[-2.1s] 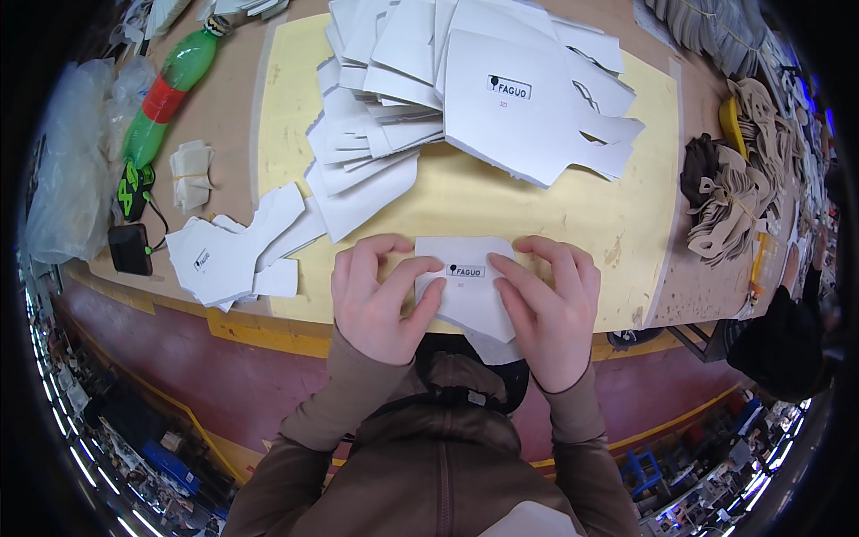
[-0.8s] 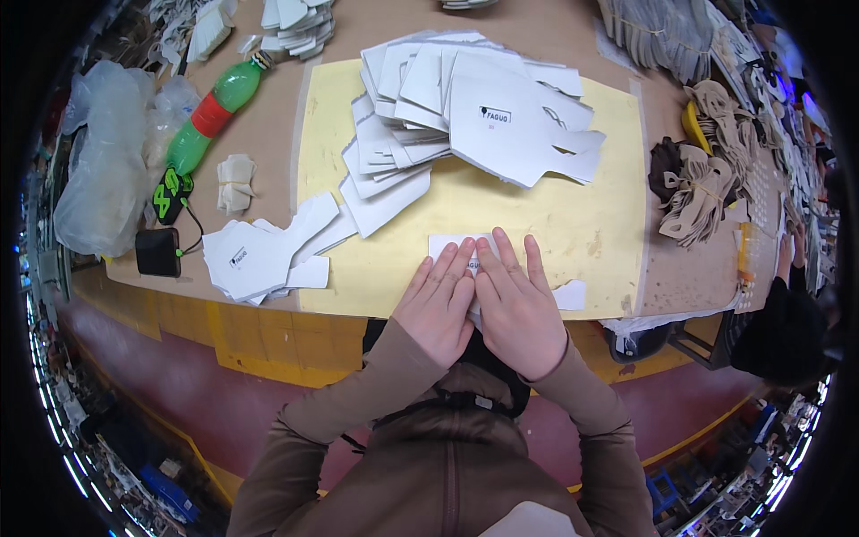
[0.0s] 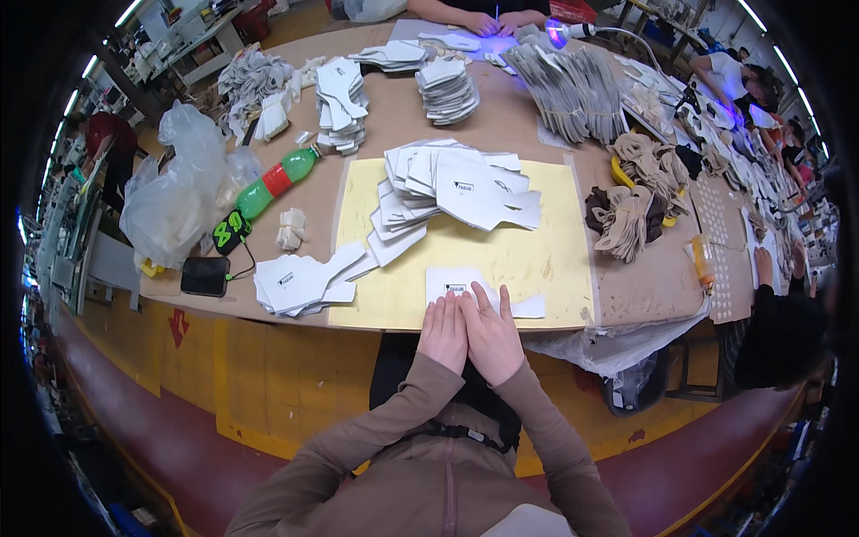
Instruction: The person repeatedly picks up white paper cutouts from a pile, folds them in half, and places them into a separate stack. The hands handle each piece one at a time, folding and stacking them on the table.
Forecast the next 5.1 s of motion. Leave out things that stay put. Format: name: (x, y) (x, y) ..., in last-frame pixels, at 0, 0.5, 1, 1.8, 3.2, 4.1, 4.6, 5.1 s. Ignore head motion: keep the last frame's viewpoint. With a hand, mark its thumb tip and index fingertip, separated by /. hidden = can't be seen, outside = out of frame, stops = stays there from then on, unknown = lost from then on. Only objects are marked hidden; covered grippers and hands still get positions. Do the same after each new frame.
white shoe cutout with FAGUO logo: (464, 294) (464, 293) (465, 294) (510, 279) (487, 308) (487, 308) (491, 306) (499, 309)
left hand: (456, 332)/(453, 298) (449, 337)/(451, 314) (424, 335)/(429, 327) (450, 312)/(448, 277) (476, 322)/(484, 303) (474, 328)/(484, 288) (482, 325)/(489, 285) (504, 342)/(498, 290)
right hand: (466, 323)/(462, 299) (459, 337)/(462, 311) (449, 325)/(454, 294) (536, 289)/(531, 273) (514, 315)/(515, 301) (499, 320)/(510, 286) (496, 355)/(506, 314) (504, 338)/(517, 296)

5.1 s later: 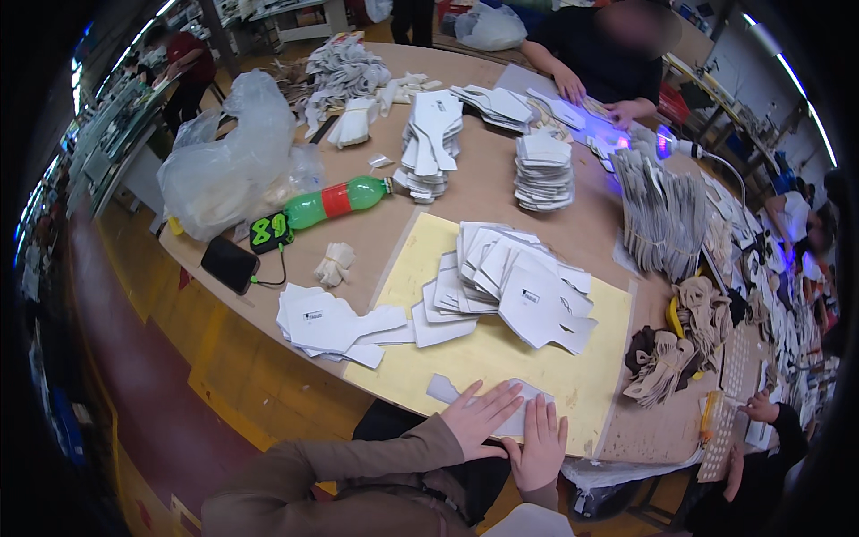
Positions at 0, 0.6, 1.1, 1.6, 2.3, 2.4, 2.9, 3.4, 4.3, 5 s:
white shoe cutout with FAGUO logo: (511, 409) (530, 425) (405, 360) (317, 315) stops
white shoe cutout with label window: (534, 306) (534, 306) (534, 306) (534, 306) (533, 366) (538, 393) (530, 422) (518, 402) (532, 419) (534, 420)
small white FAGUO label: (530, 297) (530, 297) (530, 297) (530, 297) (532, 355) (537, 381) (530, 410) (517, 391) (530, 410) hidden
left hand: (504, 443)/(519, 396) (515, 445)/(531, 416) (397, 365)/(401, 356) (360, 324)/(346, 293) (494, 376)/(494, 388) (500, 397)/(503, 405) (507, 402)/(513, 398) (474, 363)/(468, 344) (504, 414)/(517, 407) (510, 429)/(514, 420)
right hand: (505, 438)/(533, 405) (557, 428)/(544, 415) (541, 391)/(548, 373) (564, 408)/(563, 400) (538, 431)/(539, 417) (558, 432)/(554, 414) (567, 447)/(578, 429) (632, 460)/(653, 452) (529, 435)/(526, 431) (523, 427)/(522, 428)

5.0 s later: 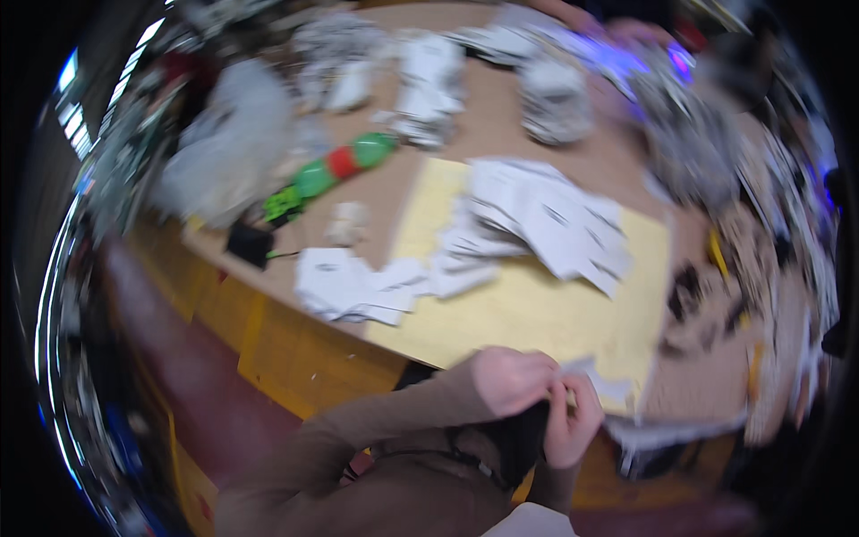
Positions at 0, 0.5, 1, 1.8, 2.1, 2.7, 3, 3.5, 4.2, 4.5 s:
white shoe cutout with label window: (570, 376) (573, 360) (556, 359) (556, 365) (543, 380) (547, 374) (546, 392) (551, 393) stops
left hand: (541, 386)/(546, 376) (534, 377)/(527, 366) (520, 373)/(523, 364) (520, 380)/(518, 373) (528, 373)/(527, 375) (532, 390)/(523, 390) (536, 381)/(527, 383) (531, 361)/(527, 367) (546, 411)/(552, 381) (532, 399)/(535, 386)
right hand: (557, 383)/(556, 385) (546, 377)/(544, 378) (526, 377)/(525, 377) (523, 384)/(525, 383) (547, 400)/(542, 403) (538, 396)/(535, 402) (563, 406)/(558, 417) (586, 410)/(572, 419) (575, 410)/(564, 404) (558, 413)/(551, 404)

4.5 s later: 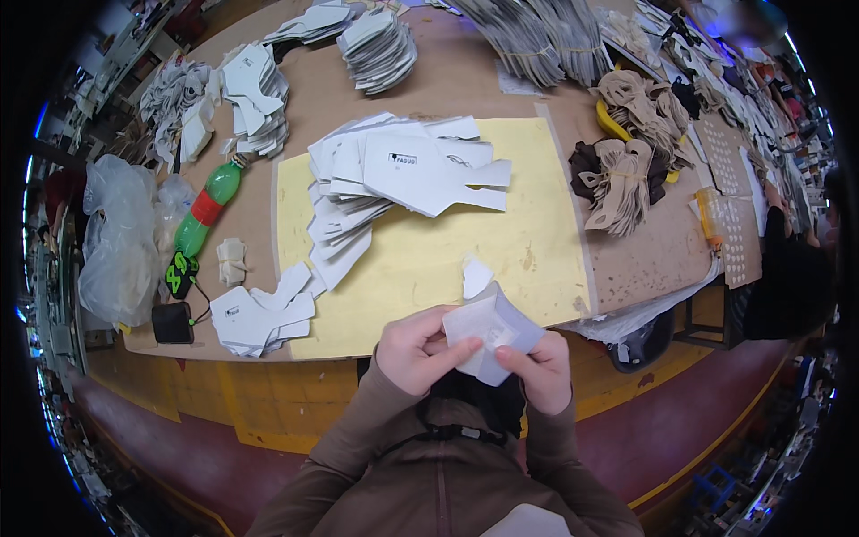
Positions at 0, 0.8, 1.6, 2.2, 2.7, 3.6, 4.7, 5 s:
white shoe cutout with label window: (494, 334) (515, 345) (517, 339) (520, 325) (510, 333) (503, 337) (482, 329) (478, 332)
small white FAGUO label: (501, 333) (531, 336) (538, 325) (516, 320) (504, 328) (493, 327) (486, 318) (482, 322)
left hand: (467, 346)/(465, 331) (440, 324)/(425, 331) (427, 337)/(438, 325) (493, 361)/(496, 332) (488, 360)/(499, 347) (474, 336)/(470, 327) (446, 312)/(461, 300) (445, 311)/(459, 305)
right hand: (497, 349)/(487, 343) (566, 349)/(545, 337) (568, 320)/(529, 290) (546, 342)/(513, 326) (504, 371)/(502, 353) (518, 352)/(508, 353) (510, 318)/(510, 304) (497, 316)/(498, 298)

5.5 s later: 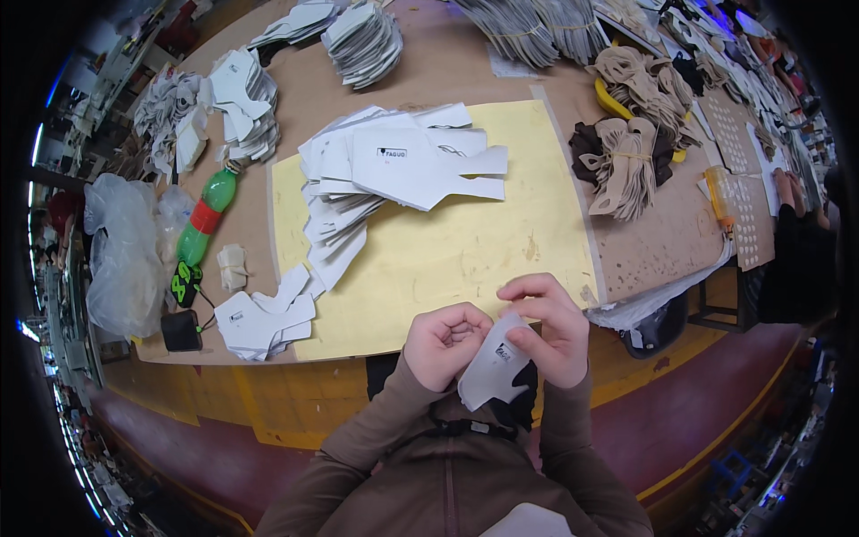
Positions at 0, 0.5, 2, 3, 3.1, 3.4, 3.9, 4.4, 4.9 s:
white shoe cutout with label window: (497, 364) (563, 378) (488, 325) (475, 307) stops
small white FAGUO label: (503, 353) (526, 330) (457, 276) (468, 293) stops
left hand: (479, 333)/(488, 333) (491, 315)/(500, 322) (457, 321)/(459, 291) (442, 297)/(436, 290) stops
right hand: (505, 334)/(508, 324) (617, 370)/(605, 382) (502, 307)/(491, 272) (508, 307)/(499, 290) (510, 309)/(500, 292) (508, 308)/(500, 292) (507, 305)/(498, 290) (507, 305)/(498, 291) (509, 313)/(490, 294)

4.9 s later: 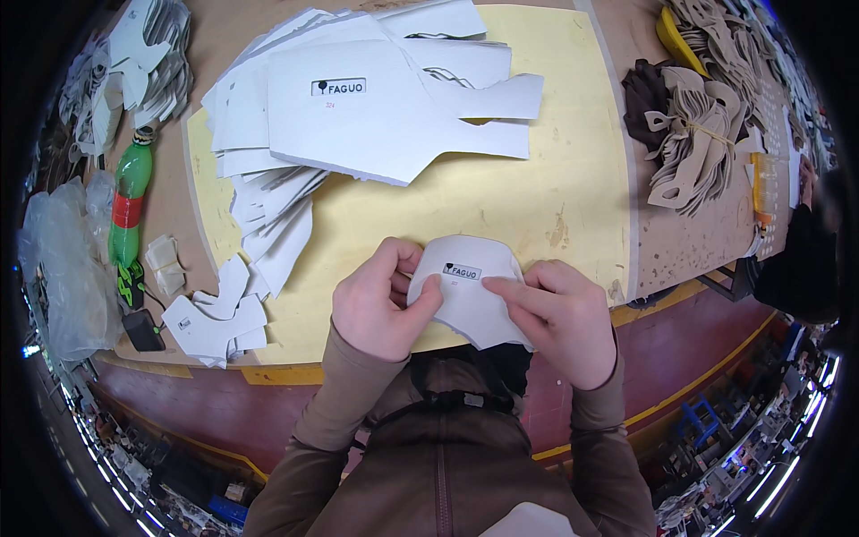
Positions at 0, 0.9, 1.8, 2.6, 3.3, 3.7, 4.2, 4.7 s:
white shoe cutout with label window: (468, 290) (468, 288) (464, 286) (464, 286) (469, 283) (464, 278) (464, 307) (556, 312)
small white FAGUO label: (462, 271) (461, 270) (460, 271) (460, 270) (463, 269) (461, 262) (457, 284) (575, 302)
left hand: (432, 280)/(417, 266) (436, 278)/(418, 264) (434, 281)/(412, 236) (432, 283)/(429, 258) (461, 301)/(455, 246) (450, 314)/(427, 259) (397, 290)/(404, 262) (514, 409)/(534, 393)
right hand: (517, 305)/(494, 283) (516, 312)/(482, 287) (515, 311)/(482, 287) (514, 300)/(496, 273) (497, 300)/(482, 256) (497, 297)/(487, 251) (512, 343)/(510, 293) (590, 321)/(577, 286)

